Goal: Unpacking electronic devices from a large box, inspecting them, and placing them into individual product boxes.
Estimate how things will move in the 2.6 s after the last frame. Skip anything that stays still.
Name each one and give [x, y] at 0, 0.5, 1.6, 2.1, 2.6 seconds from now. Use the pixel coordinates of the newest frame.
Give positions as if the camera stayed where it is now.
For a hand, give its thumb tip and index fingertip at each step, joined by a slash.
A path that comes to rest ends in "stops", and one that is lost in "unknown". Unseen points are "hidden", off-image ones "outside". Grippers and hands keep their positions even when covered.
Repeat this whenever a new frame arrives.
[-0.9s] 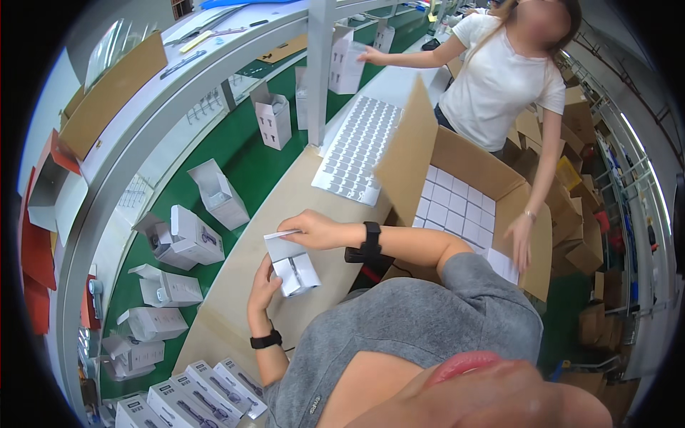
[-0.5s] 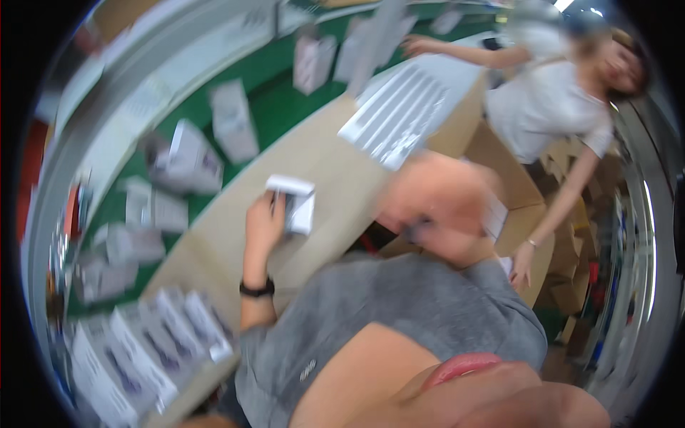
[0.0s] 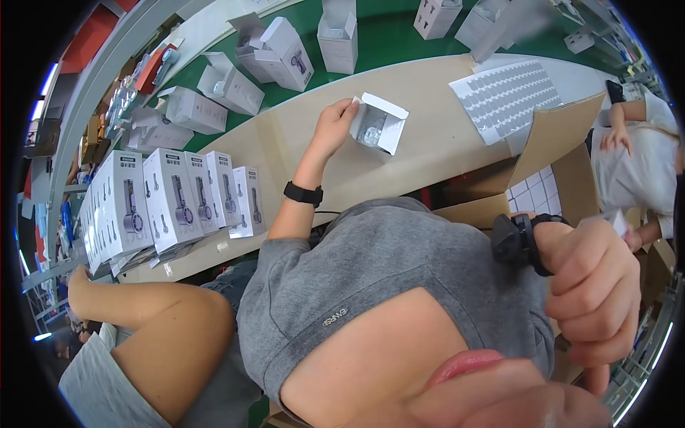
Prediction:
small white product box: [377, 126] [380, 124] [370, 106] [376, 105] [392, 118]
left hand: [358, 102]/[361, 111] [355, 104]/[361, 105] [365, 137]/[363, 127] [369, 123]/[362, 124] [379, 126]/[392, 116]
right hand: [573, 372]/[568, 354] [420, 177]/[423, 170] [383, 131]/[387, 131] [378, 124]/[394, 113] [403, 124]/[409, 123]

